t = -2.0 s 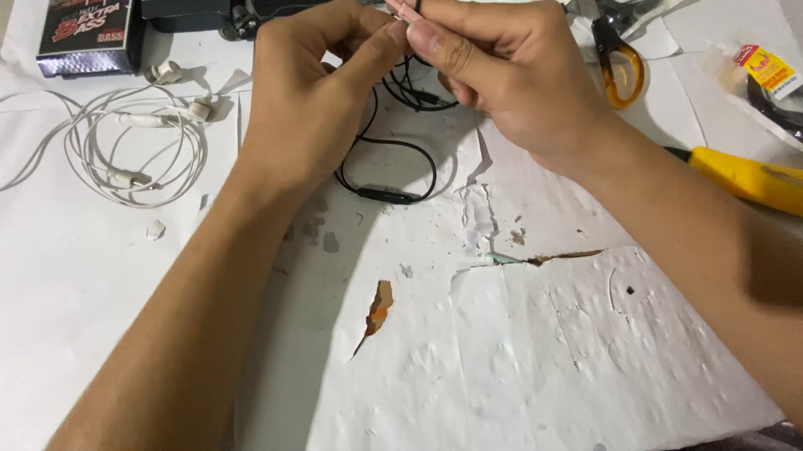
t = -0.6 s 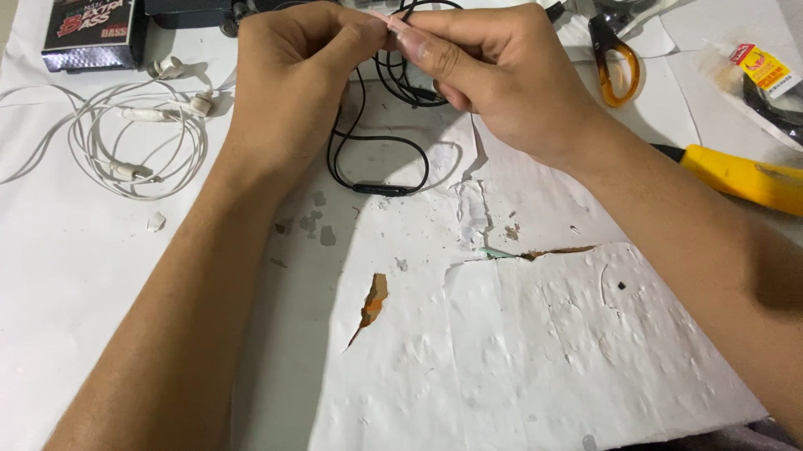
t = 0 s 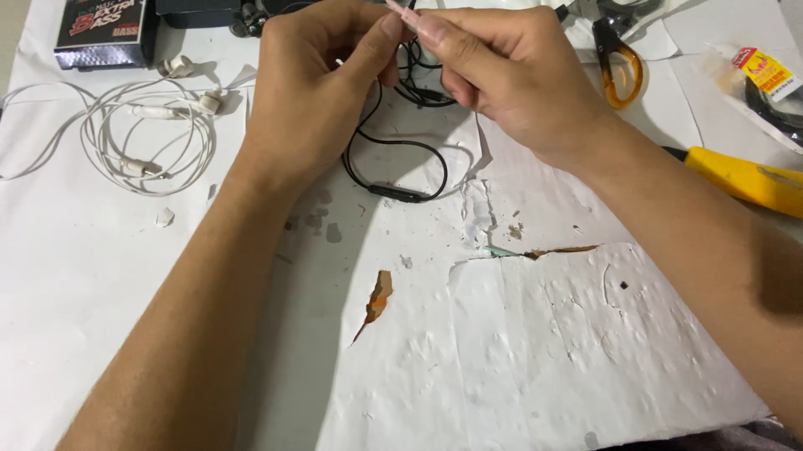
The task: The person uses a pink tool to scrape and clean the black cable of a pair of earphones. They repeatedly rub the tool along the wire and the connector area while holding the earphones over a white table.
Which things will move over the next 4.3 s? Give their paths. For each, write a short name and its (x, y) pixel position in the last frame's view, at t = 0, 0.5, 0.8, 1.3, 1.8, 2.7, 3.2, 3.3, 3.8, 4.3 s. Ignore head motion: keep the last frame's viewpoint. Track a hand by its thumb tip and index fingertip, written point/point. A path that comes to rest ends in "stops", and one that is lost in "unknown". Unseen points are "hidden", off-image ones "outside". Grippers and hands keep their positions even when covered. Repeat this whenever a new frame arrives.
pink razor-like tool: (412, 18) (422, 5) (413, 15) (426, 5) (419, 9) (423, 6) (418, 11) (416, 11) (409, 12) (402, 19)
left hand: (395, 16)/(411, 48) (406, 28)/(432, 47) (404, 29)/(428, 34) (399, 40)/(429, 6) (411, 34)/outside (407, 35)/(436, 2) (401, 31)/(436, 6) (403, 33)/(438, 4) (398, 17)/(425, 30) (391, 30)/(421, 30)
right hand: (428, 28)/(394, 10) (431, 11)/(429, 67) (424, 18)/(458, 91) (438, 4)/(453, 64) (431, 22)/outside (436, 10)/(457, 66) (428, 15)/(450, 67) (435, 8)/(459, 67) (420, 25)/(421, 64) (409, 33)/(384, 5)

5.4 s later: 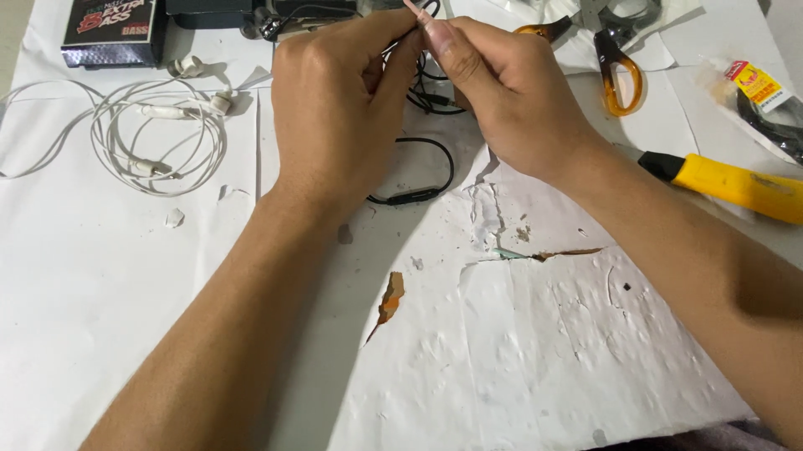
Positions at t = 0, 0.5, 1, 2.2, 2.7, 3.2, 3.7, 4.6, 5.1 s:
pink razor-like tool: (423, 18) (425, 19) (423, 20) (423, 22) (456, 61) (475, 80) (469, 70) (442, 52) (427, 42)
black wired earphones: (420, 130) (420, 132) (418, 132) (415, 133) (413, 133) (415, 133) (416, 130) (419, 142) (425, 150)
left hand: (414, 25)/(411, 65) (414, 24)/(411, 69) (418, 30)/(426, 32) (424, 28)/(437, 54) (422, 24)/(435, 50) (424, 17)/(440, 37) (420, 25)/(433, 59) (418, 18)/(419, 30) (406, 18)/(403, 57)
right hand: (437, 33)/(470, 91) (436, 30)/(472, 89) (437, 31)/(472, 92) (434, 25)/(428, 91) (441, 15)/(434, 86) (444, 14)/(496, 78) (447, 8)/(446, 71) (439, 42)/(465, 92) (430, 54)/(433, 87)

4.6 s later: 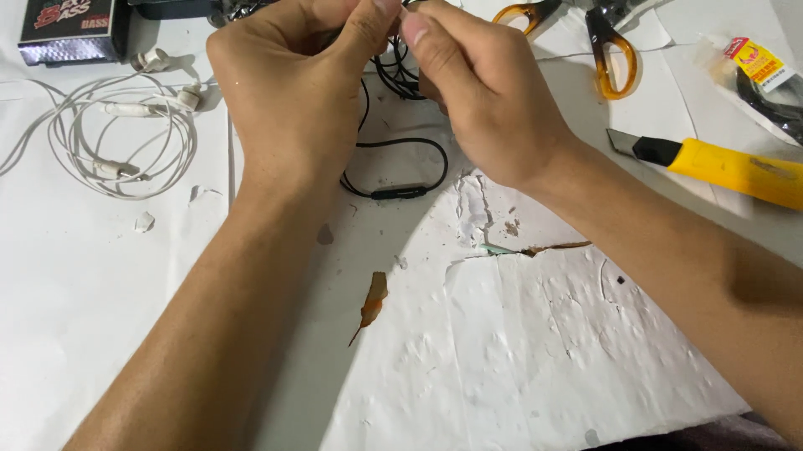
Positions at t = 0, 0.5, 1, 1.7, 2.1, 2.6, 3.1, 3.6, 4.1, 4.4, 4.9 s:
pink razor-like tool: (418, 35) (401, 24) (400, 28) (428, 34) (445, 38) (446, 37) (448, 35) (450, 3) (414, 13) outside outside
black wired earphones: (397, 133) (404, 141) (402, 143) (396, 135) (391, 131) (394, 126) (395, 128) (406, 92) (406, 86) (408, 80) (421, 48)
left hand: outside/(391, 11) outside/(375, 41) outside/(375, 60) (390, 0)/(395, 9) outside/(375, 86) outside/(353, 79) outside/(378, 93) (399, 14)/(401, 45) (389, 13)/(399, 38) (387, 4)/(403, 25) (394, 44)/(353, 94)
right hand: (412, 23)/(443, 78) (405, 37)/(410, 74) (400, 48)/(396, 53) (411, 25)/(434, 75) (411, 87)/(393, 101) (419, 98)/(394, 101) (425, 97)/(406, 93) outside (410, 3)/outside outside outside

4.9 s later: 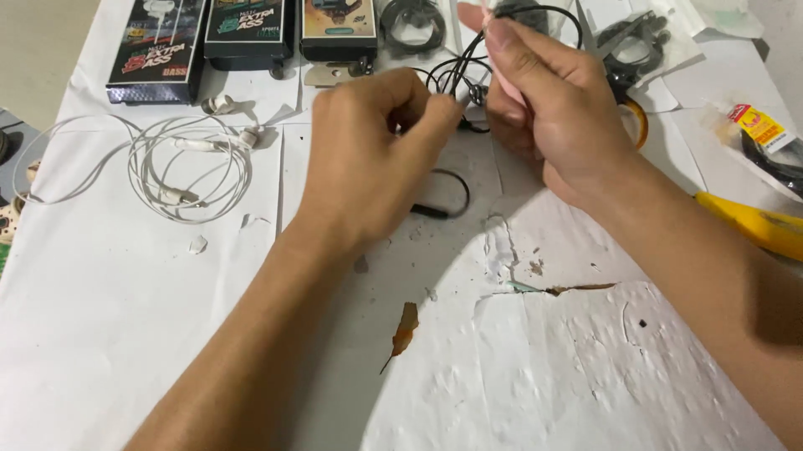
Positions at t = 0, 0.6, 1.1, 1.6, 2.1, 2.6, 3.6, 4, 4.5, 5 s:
pink razor-like tool: (502, 69) (496, 71) (545, 40) (572, 32) (549, 159) (506, 90) (549, 47) (547, 53) (533, 70) (513, 86)
black wired earphones: (462, 106) (463, 93) (462, 89) (462, 81) (427, 124) (436, 121) (473, 127) (468, 126) (459, 134) (456, 139)
left hand: (439, 103)/(401, 143) (457, 92)/(446, 125) (475, 171)/(436, 190) (466, 86)/(459, 127) (362, 81)/(369, 112) (391, 28)/outside (484, 82)/(498, 63) (480, 90)/(488, 99) (487, 103)/(470, 70) (477, 98)/(477, 77)
right hand: (496, 28)/(461, 4) (487, 35)/(454, 14) outside (541, 69)/(517, 57) (521, 189)/(490, 150) (467, 114)/(532, 118) (510, 68)/(500, 72) (509, 84)/(492, 58) (500, 98)/(490, 83) (486, 102)/(474, 93)

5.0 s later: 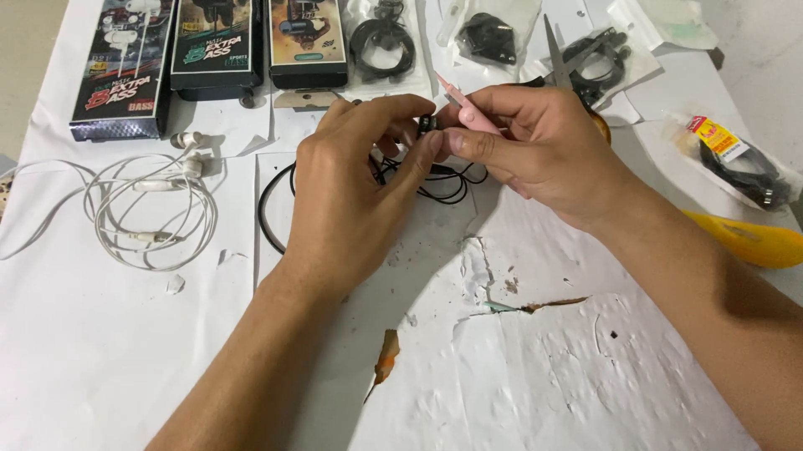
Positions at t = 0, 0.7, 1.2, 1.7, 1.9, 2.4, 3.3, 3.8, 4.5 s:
pink razor-like tool: (474, 118) (472, 124) (475, 121) (465, 129) (461, 132) (453, 143) (460, 136) (446, 140) (442, 144)
black wired earphones: (420, 173) (425, 179) (430, 179) (426, 180) (423, 177) (420, 189) (406, 178) (392, 182) (392, 185)
left hand: (437, 137)/(436, 115) (422, 149)/(419, 173) (439, 151)/(436, 140) (423, 132)/(433, 139) (416, 124)/(427, 130) (435, 135)/(438, 126) (422, 147)/(412, 115) (408, 147)/(422, 114) (413, 158)/(397, 109)
right hand: (448, 135)/(438, 124) (445, 144)/(437, 132) (452, 133)/(446, 135) (443, 149)/(427, 140) (440, 151)/(427, 148) (440, 154)/(461, 176) (452, 152)/(427, 99) (437, 156)/(419, 114) (441, 157)/(412, 108)

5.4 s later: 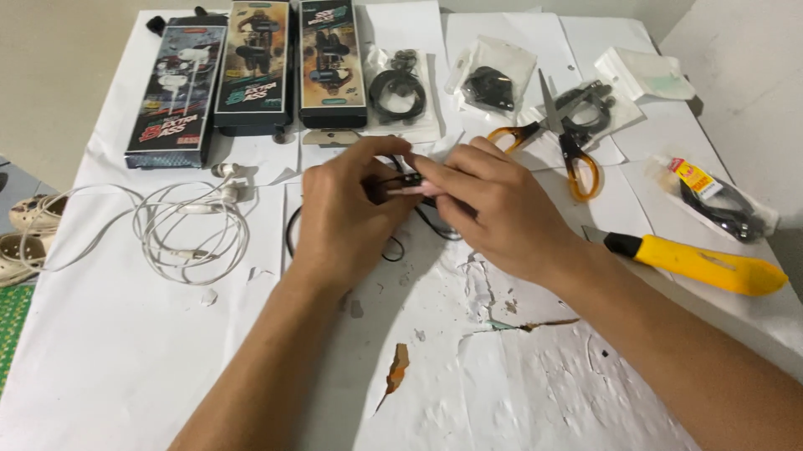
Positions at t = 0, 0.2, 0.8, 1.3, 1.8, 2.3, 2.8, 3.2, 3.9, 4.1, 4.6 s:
pink razor-like tool: (429, 189) (438, 183) (447, 176) (444, 174) (439, 175) (446, 172) (448, 168) (458, 159) (464, 159) (462, 166) (446, 161)
left hand: (417, 195)/(410, 157) (427, 189)/(411, 154) (430, 193)/(420, 176) (424, 186)/(422, 177) (426, 185)/(429, 171) (418, 183)/(425, 161) (423, 180)/(427, 161) (424, 172)/(427, 154) (407, 147)/(418, 142) (406, 148)/(422, 142) (407, 172)/(440, 147)
right hand: (436, 190)/(414, 158) (446, 181)/(420, 152) (448, 174)/(425, 144) (450, 170)/(423, 140) (454, 165)/(416, 143) (457, 160)/(424, 141) (461, 159)/(426, 137) (462, 153)/(438, 125) (448, 166)/(442, 118) (447, 172)/(438, 128) (449, 173)/(436, 134)

